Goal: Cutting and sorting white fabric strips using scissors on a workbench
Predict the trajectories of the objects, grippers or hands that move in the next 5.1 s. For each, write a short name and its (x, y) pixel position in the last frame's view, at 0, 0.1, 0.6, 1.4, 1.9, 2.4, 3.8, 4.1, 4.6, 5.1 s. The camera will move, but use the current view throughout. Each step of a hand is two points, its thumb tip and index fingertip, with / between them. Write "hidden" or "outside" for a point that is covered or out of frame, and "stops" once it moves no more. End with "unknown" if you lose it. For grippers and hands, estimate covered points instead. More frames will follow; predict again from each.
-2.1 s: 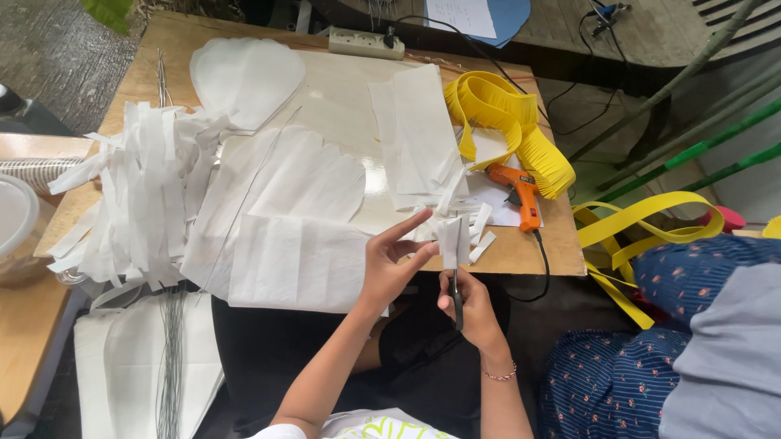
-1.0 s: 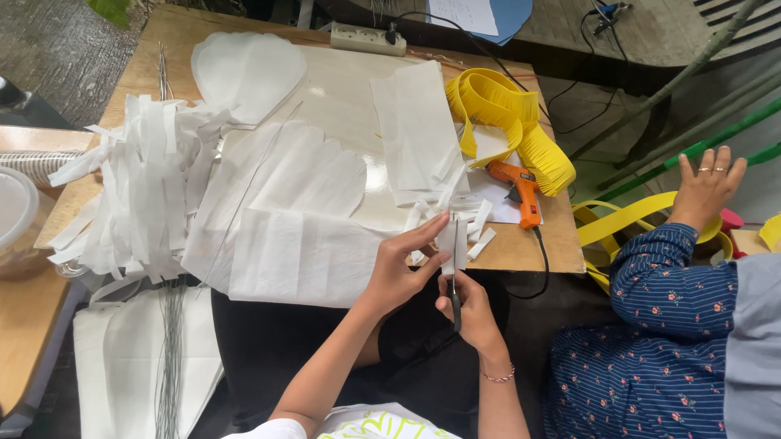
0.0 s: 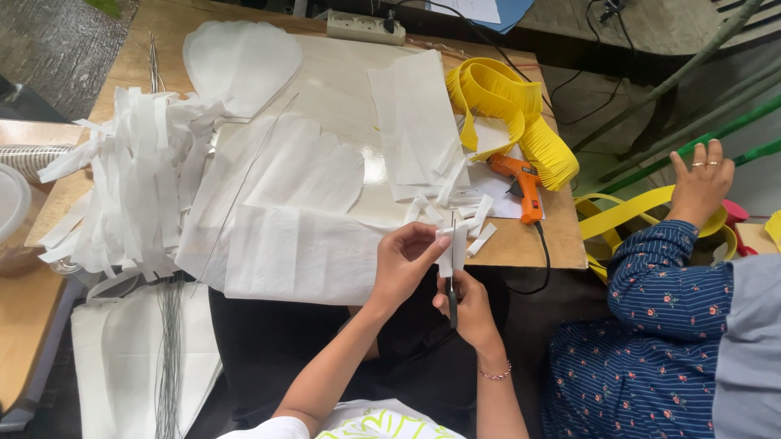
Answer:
black-handled scissors: (453, 278) (453, 281) (454, 272) (458, 252) (479, 236) (500, 218) hidden (494, 215) stops
folded white fabric piece: (448, 250) (447, 251) (447, 253) (449, 245) (421, 233) (409, 243) (416, 238) stops
white fabric strip: hidden hidden hidden hidden hidden hidden (447, 195) (406, 213) (412, 213) (427, 164)
left hand: (453, 239)/(444, 230) (451, 238)/(444, 234) (453, 234)/(446, 233) (455, 232)/(451, 231) (436, 213)/(430, 208) (413, 196)/(402, 212) (380, 211)/(384, 204) (402, 228)/(403, 216) (405, 234)/(404, 216) (387, 224)/(393, 214)
right hand: (429, 298)/(438, 288) (431, 301)/(435, 288) (436, 293)/(433, 280) (442, 271)/(438, 264) (446, 256)/(461, 233) (475, 239)/(502, 213) (443, 195)/(450, 183) (404, 201)/(413, 159) (414, 204)/(418, 180) (452, 118)/(473, 95)

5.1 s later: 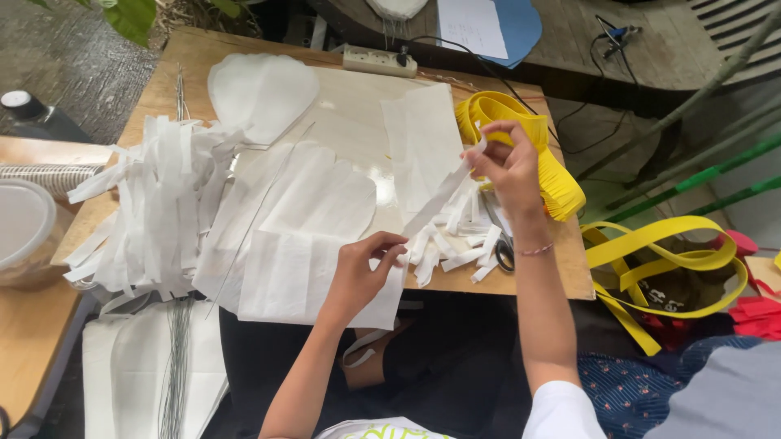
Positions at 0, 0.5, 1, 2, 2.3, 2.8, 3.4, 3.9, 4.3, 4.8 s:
white fabric strip: (441, 195) (398, 145) (386, 146) stops
white fabric strip: hidden hidden (459, 200) (463, 201) (453, 206) (423, 226) (408, 215) (399, 157) (393, 144) (388, 148)
left hand: (400, 252)/(406, 242) (403, 227)/(408, 214) (404, 234)/(407, 227) (470, 213)/(462, 187) (447, 216)/(439, 210) (417, 253)/(402, 246) (376, 239)/(373, 240) (370, 215)/(366, 210) (393, 212)/(386, 211) (396, 205)/(378, 200)
right hand: (465, 152)/(485, 131) (394, 91)/(395, 65) (429, 131)/(434, 117) (475, 198)/(479, 199) (469, 198)/(471, 204) (442, 232)/(413, 204) (433, 186)/(444, 191) (434, 101)/(431, 90) (387, 83)/(385, 71) (388, 85)/(392, 60)

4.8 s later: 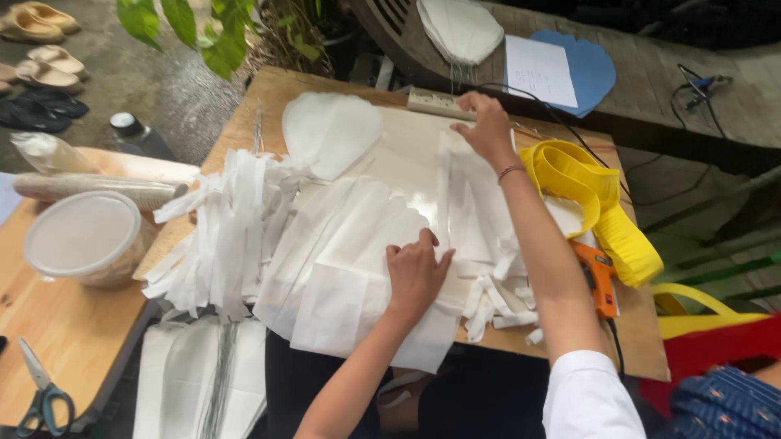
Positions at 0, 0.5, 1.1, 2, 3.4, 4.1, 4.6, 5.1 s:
white fabric strip: (504, 256) (512, 258) (516, 272) (522, 316) (456, 191) (453, 197) (453, 197) hidden
left hand: (451, 254)/(433, 247) (482, 303)/(475, 285) (508, 313)/(494, 279) (502, 332)/(500, 323) (437, 271)/(432, 289) (456, 263)/(432, 267) (467, 296)/(457, 294) (521, 296)/(509, 281)
right hand: (451, 131)/(459, 107) (523, 262)/(524, 248) (530, 275)/(529, 268) (557, 296)/(554, 298) (481, 123)/(481, 106) (469, 152)/(473, 129) (507, 261)/(519, 261) (512, 273)/(524, 263)

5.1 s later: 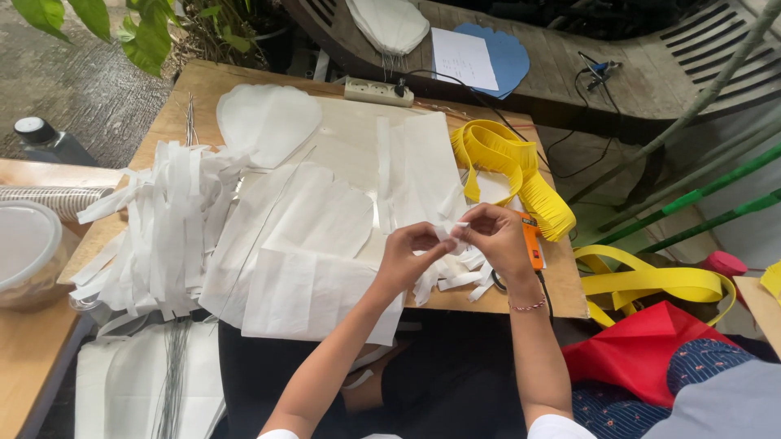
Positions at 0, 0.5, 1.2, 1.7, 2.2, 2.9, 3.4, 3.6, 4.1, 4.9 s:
white fabric strip: (451, 232) (442, 223) (411, 226) (401, 184) (382, 173) stops
white fabric strip: hidden hidden (450, 199) (450, 199) (450, 203) (449, 207) (452, 224) (454, 235) (456, 232) (408, 156)
left hand: (457, 248)/(446, 236) (420, 248)/(416, 242) (351, 233)/(344, 226) (359, 232)/(352, 221) (393, 237)/(387, 235) (408, 252)/(405, 247) (440, 243)/(431, 220) (457, 246)/(451, 229) (426, 257)/(421, 251) (386, 233)/(385, 222)
right hand: (449, 230)/(458, 220) (453, 209)/(461, 194) (479, 215)/(472, 209) (447, 127)/(453, 119) (375, 125)/(377, 118) (461, 200)/(463, 197) (454, 217)/(457, 213) (452, 227)/(454, 227) (502, 182)/(498, 188) (420, 97)/(426, 95)

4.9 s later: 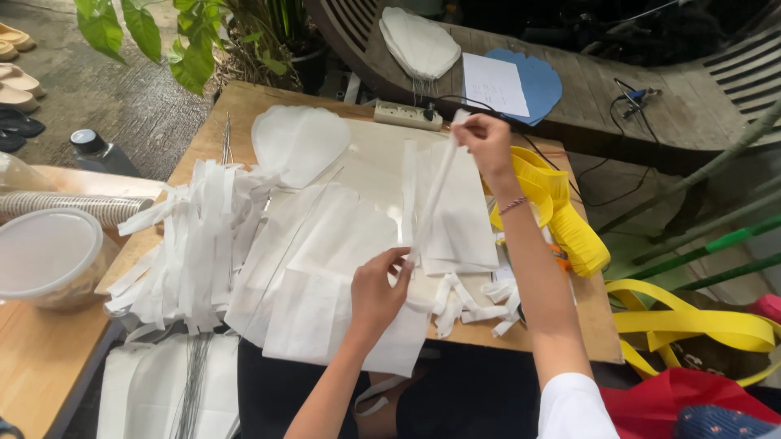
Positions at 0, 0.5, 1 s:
folded white fabric piece: (448, 316) (448, 316) (450, 300)
white fabric strip: (436, 189) (420, 200) (415, 202)
left hand: (409, 265)/(409, 254) (411, 267)/(394, 261) (442, 299)/(435, 276)
right hand: (450, 129)/(456, 127) (413, 154)/(427, 133) (465, 293)/(474, 290)

